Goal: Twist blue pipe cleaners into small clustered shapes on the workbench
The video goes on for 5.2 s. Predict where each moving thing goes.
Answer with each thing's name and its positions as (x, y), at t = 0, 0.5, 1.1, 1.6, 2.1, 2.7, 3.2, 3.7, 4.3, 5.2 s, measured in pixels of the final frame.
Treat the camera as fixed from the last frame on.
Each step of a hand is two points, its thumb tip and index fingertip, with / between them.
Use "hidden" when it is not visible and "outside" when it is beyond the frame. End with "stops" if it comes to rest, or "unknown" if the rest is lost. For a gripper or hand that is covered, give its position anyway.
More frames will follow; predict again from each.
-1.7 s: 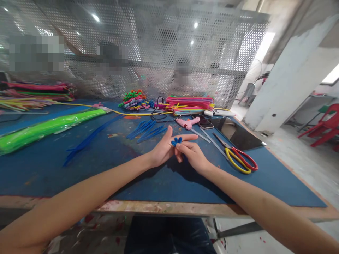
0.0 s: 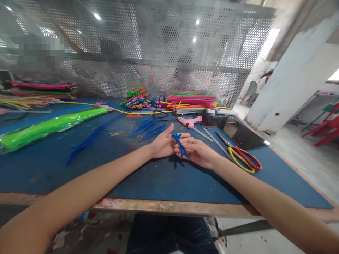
twisted blue pipe cleaner cluster: (179, 142) (180, 138) (183, 140) (182, 141) (188, 140) (186, 147) (184, 148) (186, 149) (175, 147) (183, 135)
left hand: (174, 123)/(190, 136) (183, 133)/(179, 139) (186, 135)/(181, 141) (184, 134)/(182, 138) (184, 144)/(188, 138) (182, 147)/(182, 147) (182, 149)/(180, 154) (184, 148)/(182, 151) (184, 148)/(175, 151) (185, 134)/(182, 139)
right hand: (182, 145)/(180, 144) (180, 145)/(181, 143) (184, 142)/(182, 147) (182, 144)/(184, 149) (190, 143)/(190, 145) (187, 148)/(189, 150) (188, 150)/(190, 159) (189, 147)/(189, 152) (186, 155)/(193, 161) (185, 144)/(184, 150)

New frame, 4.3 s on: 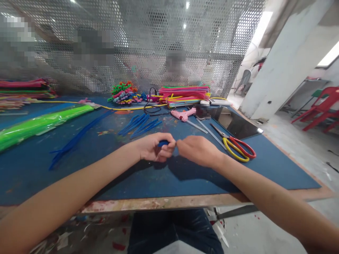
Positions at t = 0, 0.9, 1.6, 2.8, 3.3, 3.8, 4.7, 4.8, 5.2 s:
twisted blue pipe cleaner cluster: (167, 143) (175, 130) (178, 135) (183, 131) (182, 133) (179, 130) (179, 130) (179, 129) (178, 134)
left hand: (177, 143)/(168, 148) (177, 129)/(175, 135) (181, 138)/(178, 138) (182, 139)/(181, 135) (183, 142)/(181, 140) (180, 136)/(176, 133) (183, 137)/(178, 135) (181, 134)/(177, 132) (177, 130)/(172, 132)
right hand: (179, 150)/(187, 156) (177, 139)/(177, 145) (181, 136)/(181, 138) (181, 130)/(186, 138) (178, 136)/(187, 143) (185, 133)/(182, 131) (185, 136)/(185, 141) (186, 134)/(186, 138) (176, 147)/(181, 154)

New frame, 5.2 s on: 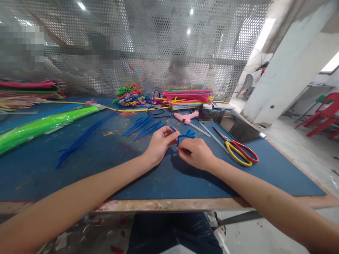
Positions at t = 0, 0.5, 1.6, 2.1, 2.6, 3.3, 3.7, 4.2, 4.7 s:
twisted blue pipe cleaner cluster: (182, 136) (184, 135) (182, 140) (186, 147) (182, 139) (181, 136) (182, 138) (183, 141) (182, 137)
left hand: (181, 132)/(176, 133) (179, 128)/(180, 134) (180, 141)/(178, 142) (177, 157)/(177, 156) (183, 140)/(179, 140) (181, 139)/(179, 137) (179, 141)/(182, 140) (177, 139)/(181, 144) (183, 140)/(182, 138)
right hand: (179, 149)/(184, 155) (185, 134)/(187, 138) (184, 138)/(187, 144) (185, 144)/(187, 146) (186, 138)/(183, 140) (188, 137)/(185, 140) (185, 139)/(187, 143) (185, 143)/(186, 145) (184, 139)/(188, 143)

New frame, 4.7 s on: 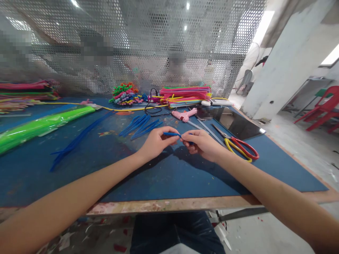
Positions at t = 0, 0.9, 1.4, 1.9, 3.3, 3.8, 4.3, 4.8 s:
twisted blue pipe cleaner cluster: (179, 135) (185, 144) (179, 140) (178, 142) (179, 133) (179, 132) (181, 134) (180, 134)
left hand: (181, 139)/(179, 136) (178, 145)/(181, 144) (178, 142)/(179, 142) (181, 143)/(175, 144) (182, 137)/(180, 134) (183, 137)/(178, 136) (184, 141)/(179, 138) (185, 143)/(179, 141)
right hand: (181, 137)/(186, 142) (182, 141)/(183, 146) (184, 143)/(183, 145) (184, 147)/(180, 146) (187, 143)/(177, 143) (183, 136)/(182, 135) (187, 138)/(186, 137) (184, 136)/(184, 139)

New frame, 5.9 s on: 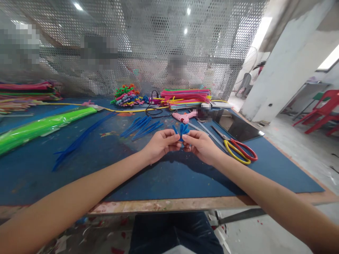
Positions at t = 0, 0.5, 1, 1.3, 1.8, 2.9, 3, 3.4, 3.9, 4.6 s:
twisted blue pipe cleaner cluster: (182, 133) (181, 134) (181, 135) (179, 136) (175, 130) (183, 133) (183, 135) (187, 144) (184, 140) (180, 136)
left hand: (183, 137)/(178, 139) (183, 138)/(179, 139) (183, 139)/(180, 141) (185, 142)/(182, 140) (179, 132)/(174, 133) (184, 141)/(180, 138) (184, 143)/(181, 140) (181, 145)/(185, 147) (179, 142)/(181, 149) (183, 140)/(180, 137)
right hand: (182, 137)/(183, 141) (181, 138)/(183, 143) (185, 139)/(186, 143) (185, 139)/(184, 142) (184, 142)/(185, 147) (186, 133)/(190, 139) (185, 137)/(189, 141) (188, 142)/(192, 146) (185, 138)/(186, 143) (184, 139)/(180, 138)

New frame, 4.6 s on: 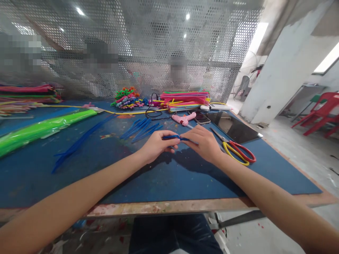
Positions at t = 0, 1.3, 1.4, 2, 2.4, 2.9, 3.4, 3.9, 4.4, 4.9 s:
twisted blue pipe cleaner cluster: (179, 138) (179, 141) (181, 143) (175, 140) (175, 147) (179, 140) (176, 132) (179, 130) (177, 136) (180, 140)
left hand: (183, 142)/(179, 139) (179, 143)/(177, 143) (177, 146)/(177, 150) (168, 122)/(176, 129) (180, 147)/(177, 149) (180, 146)/(175, 146) (178, 135)/(176, 141) (175, 136)/(178, 138) (173, 130)/(161, 139) (172, 143)/(180, 146)
right hand: (184, 141)/(180, 140) (181, 138)/(187, 146) (180, 139)/(186, 147) (182, 142)/(180, 143) (186, 144)/(178, 145) (180, 139)/(183, 145) (178, 143)/(175, 138) (185, 138)/(186, 140) (181, 139)/(189, 146) (188, 144)/(184, 142)

